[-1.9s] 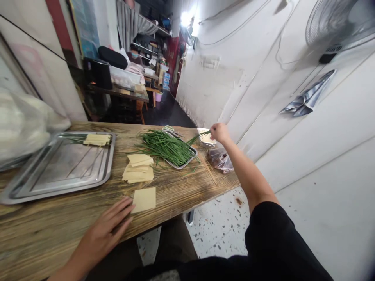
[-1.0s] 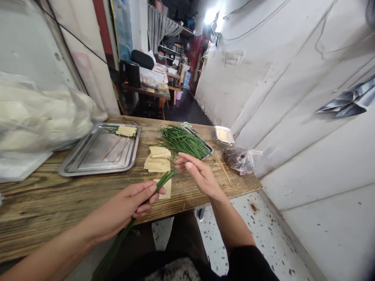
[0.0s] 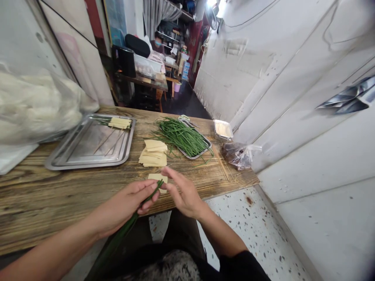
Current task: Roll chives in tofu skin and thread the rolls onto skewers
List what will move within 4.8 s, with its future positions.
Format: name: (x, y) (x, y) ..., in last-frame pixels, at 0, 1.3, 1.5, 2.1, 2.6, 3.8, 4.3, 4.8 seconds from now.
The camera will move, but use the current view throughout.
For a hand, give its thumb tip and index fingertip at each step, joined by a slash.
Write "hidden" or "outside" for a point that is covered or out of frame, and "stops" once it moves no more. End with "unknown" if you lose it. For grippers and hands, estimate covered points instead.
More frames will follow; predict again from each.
bunch of green chives: (148, 198) (158, 190) (159, 191) (161, 189) (152, 186) (163, 168) (158, 172) (158, 163)
left hand: (166, 181)/(157, 199) (167, 191)/(154, 206) (167, 190)/(156, 206) (161, 192)/(149, 205) (155, 187)/(150, 197) (162, 169)/(158, 179) (160, 175)/(146, 185) (159, 166)/(159, 175)
right hand: (164, 189)/(159, 168) (158, 190)/(158, 191) (165, 186)/(162, 183) (172, 187)/(169, 188) (155, 189)/(157, 190) (163, 165)/(164, 166) (164, 175)/(168, 179) (157, 170)/(152, 180)

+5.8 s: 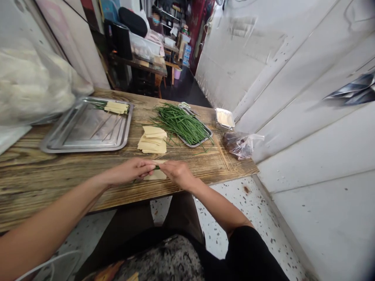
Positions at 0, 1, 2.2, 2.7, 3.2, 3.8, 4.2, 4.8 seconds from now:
bunch of green chives: (157, 167) (155, 175) (154, 176) (136, 176) hidden hidden hidden hidden
left hand: (160, 168)/(154, 177) (145, 177)/(154, 178) (146, 177)/(150, 179) (146, 174)/(145, 176) (151, 179)/(155, 176) (153, 178)/(152, 182) (152, 178)/(151, 182) (151, 183)/(152, 179)
right hand: (160, 170)/(156, 171) (160, 181)/(159, 178) (158, 179)/(157, 179) (158, 175)/(157, 176) (158, 175)/(157, 177) (158, 174)/(157, 175) (157, 184)/(152, 181) (152, 181)/(156, 182)

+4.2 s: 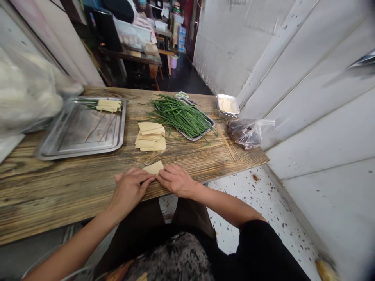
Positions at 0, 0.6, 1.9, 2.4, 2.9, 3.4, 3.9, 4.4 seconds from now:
right hand: (160, 181)/(156, 179) (155, 179)/(159, 179) (152, 177)/(159, 177) (152, 176)/(155, 177) stops

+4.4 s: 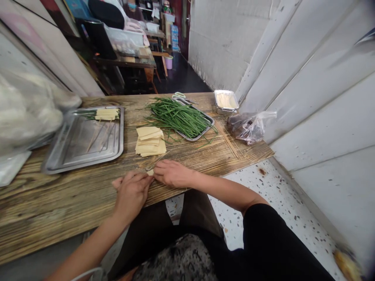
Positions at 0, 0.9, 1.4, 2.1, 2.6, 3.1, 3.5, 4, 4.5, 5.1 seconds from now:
tofu skin sheet: (151, 173) (151, 171) (149, 170) (151, 168) (155, 165) (156, 165) (157, 165) stops
bamboo skewer: hidden hidden hidden hidden (231, 145) (231, 140) (210, 152) (176, 184) stops
left hand: (151, 178)/(154, 181) (150, 174)/(152, 181) (149, 174)/(150, 177) (150, 169)/(150, 172) (145, 173)/(151, 175) (148, 169)/(152, 171) (148, 170)/(154, 170) (149, 170)/(156, 167) stops
right hand: (153, 178)/(159, 178) (151, 175)/(157, 176) (150, 172)/(156, 173) (154, 163)/(158, 164) (234, 150)/(235, 153) (239, 147)/(240, 147) (218, 163)/(212, 157) (195, 205)/(188, 195) (195, 208)/(188, 198) (194, 208)/(187, 198)

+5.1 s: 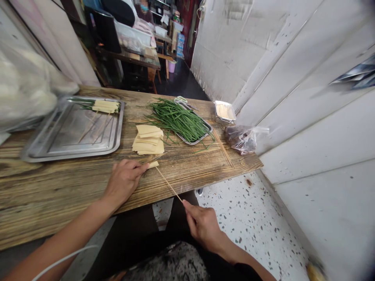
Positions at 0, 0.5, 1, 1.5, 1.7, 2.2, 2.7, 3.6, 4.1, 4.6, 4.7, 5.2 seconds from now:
tofu skin sheet: (153, 165) (153, 165) (153, 165) (153, 164) (153, 165) (153, 165) (182, 151) (180, 153) stops
bamboo skewer: (171, 186) (170, 186) (170, 185) (169, 184) (169, 182) (182, 172) (194, 164) hidden hidden hidden (201, 167) (201, 167)
tofu skin sheet: hidden hidden hidden hidden hidden hidden hidden (146, 131) (147, 129) (158, 120) (150, 153) (148, 175)
left hand: (142, 170)/(150, 167) (142, 170)/(151, 168) (142, 170)/(151, 168) (142, 169)/(152, 169) (142, 170)/(151, 169) (141, 170)/(150, 168) (176, 155)/(178, 153) (128, 160)/(133, 157) (132, 160)/(138, 158) (119, 159)/(122, 152) (116, 164)/(119, 155) (145, 199)/(152, 181)
right hand: (186, 212)/(180, 201) (187, 213)/(179, 202) (187, 206)/(180, 207) (182, 203)/(175, 201) (181, 199)/(175, 197) unknown

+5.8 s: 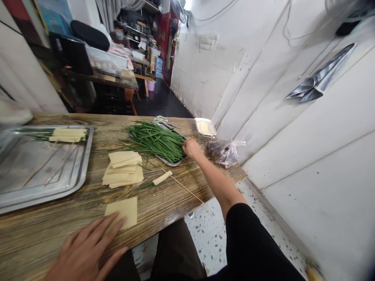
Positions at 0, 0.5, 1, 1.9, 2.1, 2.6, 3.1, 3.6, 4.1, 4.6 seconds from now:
bunch of green chives: hidden hidden (172, 142) (158, 167) (106, 237) (107, 246) (114, 243) (104, 254) (107, 250) (103, 257)
left hand: (121, 248)/(128, 217) (122, 248)/(125, 217) (122, 246)/(125, 216) (101, 208)/(117, 176) (146, 195)/(153, 193) (134, 215)/(135, 225) (140, 213)/(146, 220) (140, 215)/(140, 226) (143, 212)/(146, 223) (142, 219)/(136, 230)
right hand: (184, 146)/(184, 146) (183, 145)/(183, 146) (183, 149)/(185, 146) (185, 152)/(186, 159) (160, 185)/(167, 197) (168, 194)/(154, 167) (164, 198)/(153, 171) (149, 205)/(141, 198) (148, 198)/(150, 202) (150, 200)/(143, 195)

